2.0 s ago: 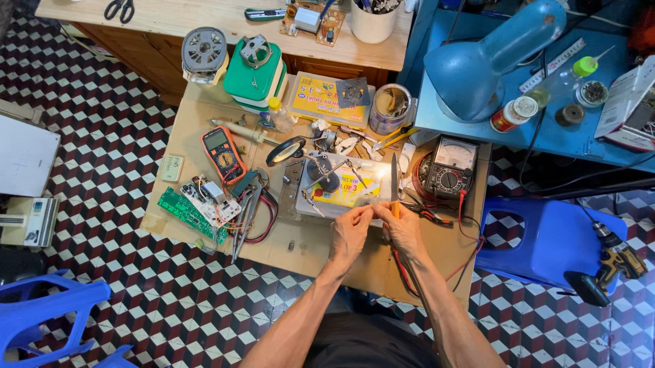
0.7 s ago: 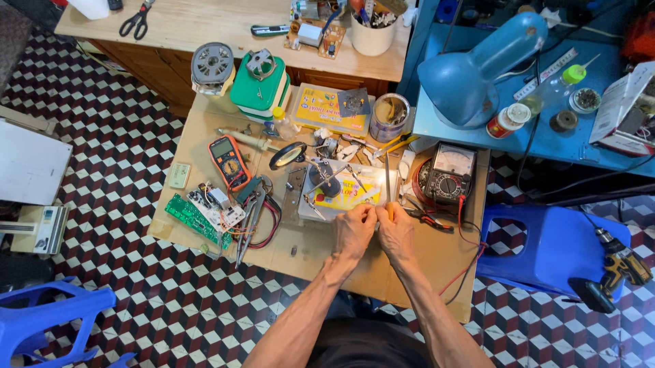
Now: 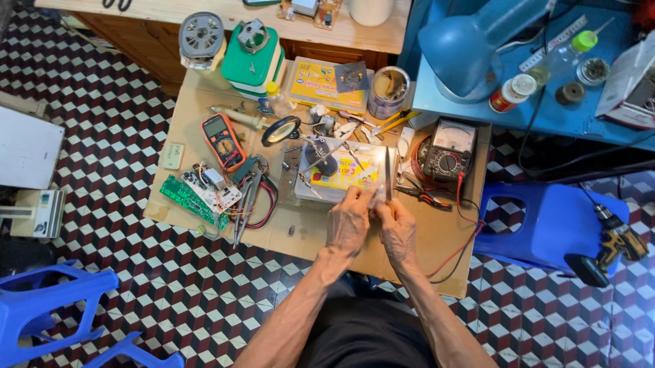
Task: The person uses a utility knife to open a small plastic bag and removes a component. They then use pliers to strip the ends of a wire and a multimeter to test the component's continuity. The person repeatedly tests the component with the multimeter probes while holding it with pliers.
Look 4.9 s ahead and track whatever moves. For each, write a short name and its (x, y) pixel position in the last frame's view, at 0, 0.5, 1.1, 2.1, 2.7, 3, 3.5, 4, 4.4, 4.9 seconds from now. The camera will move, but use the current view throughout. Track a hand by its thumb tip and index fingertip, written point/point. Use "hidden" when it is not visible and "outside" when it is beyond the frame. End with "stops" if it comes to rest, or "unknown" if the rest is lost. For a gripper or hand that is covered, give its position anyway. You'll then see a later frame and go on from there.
orange-handled knife: (389, 196) (446, 250) (486, 306) (479, 307) (478, 285) (465, 266) (462, 268) (463, 291) (463, 291) (475, 292)
small clear plastic bag of components: (375, 201) (426, 266) (457, 310) (447, 303) (438, 268) (439, 261) (436, 260) (430, 276) (433, 277) (418, 260)
small black transistor: hidden hidden hidden hidden hidden hidden hidden hidden (426, 257) (413, 249)
red multimeter probe: (399, 237) (399, 237) (407, 242) (429, 232) stops
black multimeter probe: hidden (404, 238) (408, 233) (440, 225) stops
left hand: (367, 205)/(375, 186) (404, 266)/(424, 266) (414, 250)/(400, 244) (395, 244)/(396, 249) (401, 277)/(404, 281) (366, 290)/(367, 290) (405, 286)/(407, 286) (409, 267)/(405, 262) (424, 257)/(418, 258) (404, 247)/(405, 250)
right hand: (380, 204)/(375, 211) (437, 250)/(426, 253) (479, 303)/(466, 297) (470, 304)/(458, 295) (463, 279)/(457, 275) (454, 263)/(451, 259) (450, 264)/(446, 263) (446, 292)/(443, 291) (447, 293)/(444, 291) (466, 290)/(469, 286)

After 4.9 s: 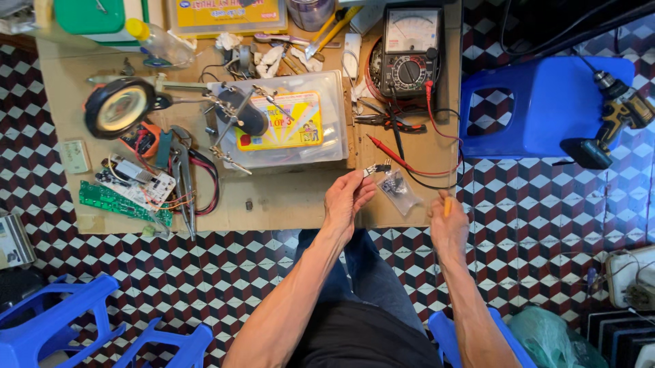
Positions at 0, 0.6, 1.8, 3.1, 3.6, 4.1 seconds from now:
orange-handled knife: (448, 194) (343, 189) (305, 172) stops
small black transistor: (369, 171) (288, 160) (285, 117) (245, 152) (253, 149) (267, 115)
small black transistor: (384, 168) (357, 148) stops
red and black needle-nose pliers: (390, 122) (390, 122) (390, 122) (390, 122) (387, 107) (354, 77)
left hand: (357, 173)/(362, 174) (279, 172)/(278, 157) (265, 114)/(273, 105) (229, 150)/(242, 142) (236, 147)/(250, 135) (255, 118)/(267, 106)
right hand: (436, 198)/(440, 191) (341, 196)/(347, 194) (303, 112)/(299, 120) (368, 113)/(368, 108) (346, 104)/(341, 96) (337, 72)/(345, 66)

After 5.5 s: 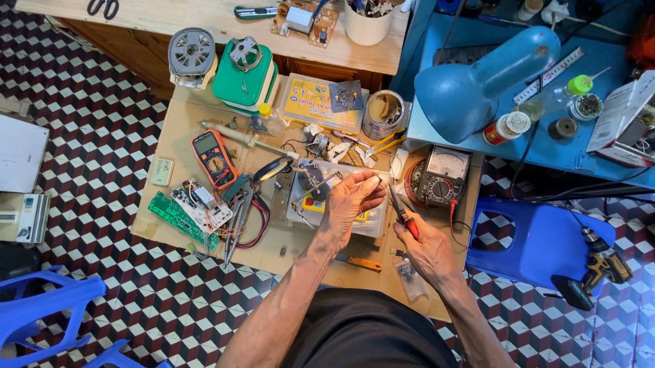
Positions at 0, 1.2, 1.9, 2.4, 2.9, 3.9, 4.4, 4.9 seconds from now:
left hand: (372, 180)/(375, 175) (370, 180)/(377, 175) (367, 175)/(371, 172) (373, 178)/(377, 174) (376, 180)/(379, 175) (374, 185)/(380, 180) (376, 186)/(384, 183) (378, 186)/(391, 178)
right hand: (397, 225)/(401, 219) (402, 232)/(398, 234) (399, 231)/(395, 245) (401, 228)/(400, 237) (403, 227)/(403, 223) (402, 230)/(400, 227) (407, 234)/(406, 215) (406, 237)/(398, 240)

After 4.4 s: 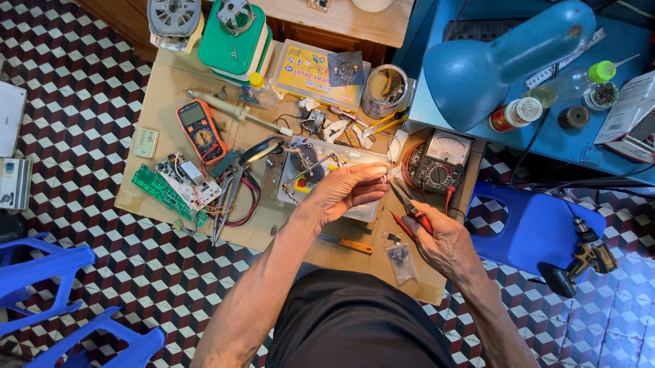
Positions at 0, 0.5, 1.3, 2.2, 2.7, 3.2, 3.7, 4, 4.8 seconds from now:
right hand: (407, 222)/(407, 202) (405, 226)/(396, 228) (404, 223)/(391, 225) (407, 229)/(393, 238) (404, 225)/(390, 228) (401, 219)/(386, 229) (402, 222)/(394, 238) (401, 224)/(398, 243) (396, 224)/(389, 231)

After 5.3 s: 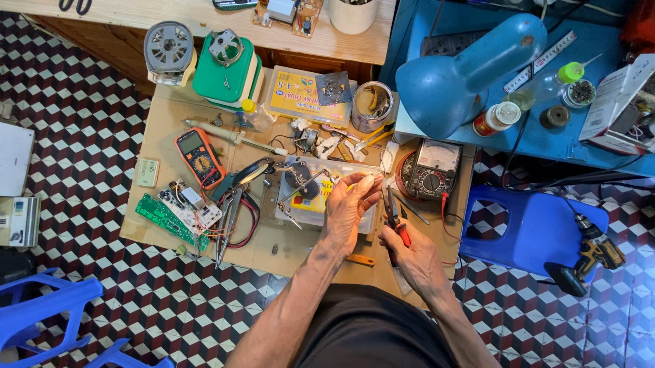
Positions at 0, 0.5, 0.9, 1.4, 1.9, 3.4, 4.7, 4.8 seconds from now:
red and black needle-nose pliers: (395, 221) (397, 212) (395, 208) (387, 210) (388, 209) (385, 208) (401, 219) (401, 219)
left hand: (367, 181)/(363, 176) (367, 182)/(364, 177) (372, 184)/(375, 178) (374, 189)/(377, 178) (374, 189)/(376, 178) (374, 185)/(379, 177) (372, 193)/(380, 192) (374, 193)/(382, 191)
right hand: (386, 229)/(383, 236) (388, 219)/(386, 218) (387, 215)/(385, 225) (387, 215)/(370, 222) (390, 211)/(372, 221) (386, 211)/(369, 224) (406, 224)/(390, 239) (405, 223)/(390, 239)

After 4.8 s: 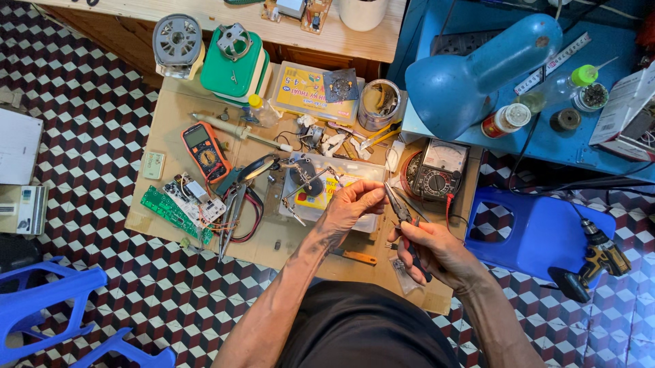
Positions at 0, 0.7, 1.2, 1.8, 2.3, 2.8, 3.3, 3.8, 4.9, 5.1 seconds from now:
small black transistor: (384, 188) (390, 184) (391, 183) (386, 179) (386, 180) (386, 185) (349, 209) (339, 218) (347, 190) (348, 190)
red and black needle-nose pliers: (404, 219) (408, 212) (408, 217) (404, 213) (403, 214) (402, 217) (395, 248) (353, 198) hidden hidden
left hand: (378, 192)/(386, 191) (378, 193)/(388, 184) (382, 189)/(389, 183) (374, 184)/(380, 180) (376, 186)/(383, 183) (377, 189)/(383, 185) (350, 213)/(350, 208) (337, 224)/(332, 212) (341, 185)/(345, 184) (340, 184)/(344, 187)
right hand: (408, 224)/(393, 239) (409, 219)/(395, 232) (412, 225)/(389, 227) (400, 225)/(403, 204) (396, 222)/(399, 202) (393, 223)/(396, 222) (391, 254)/(393, 257) (353, 212)/(358, 191) (364, 198)/(361, 199) (362, 198)/(359, 199)

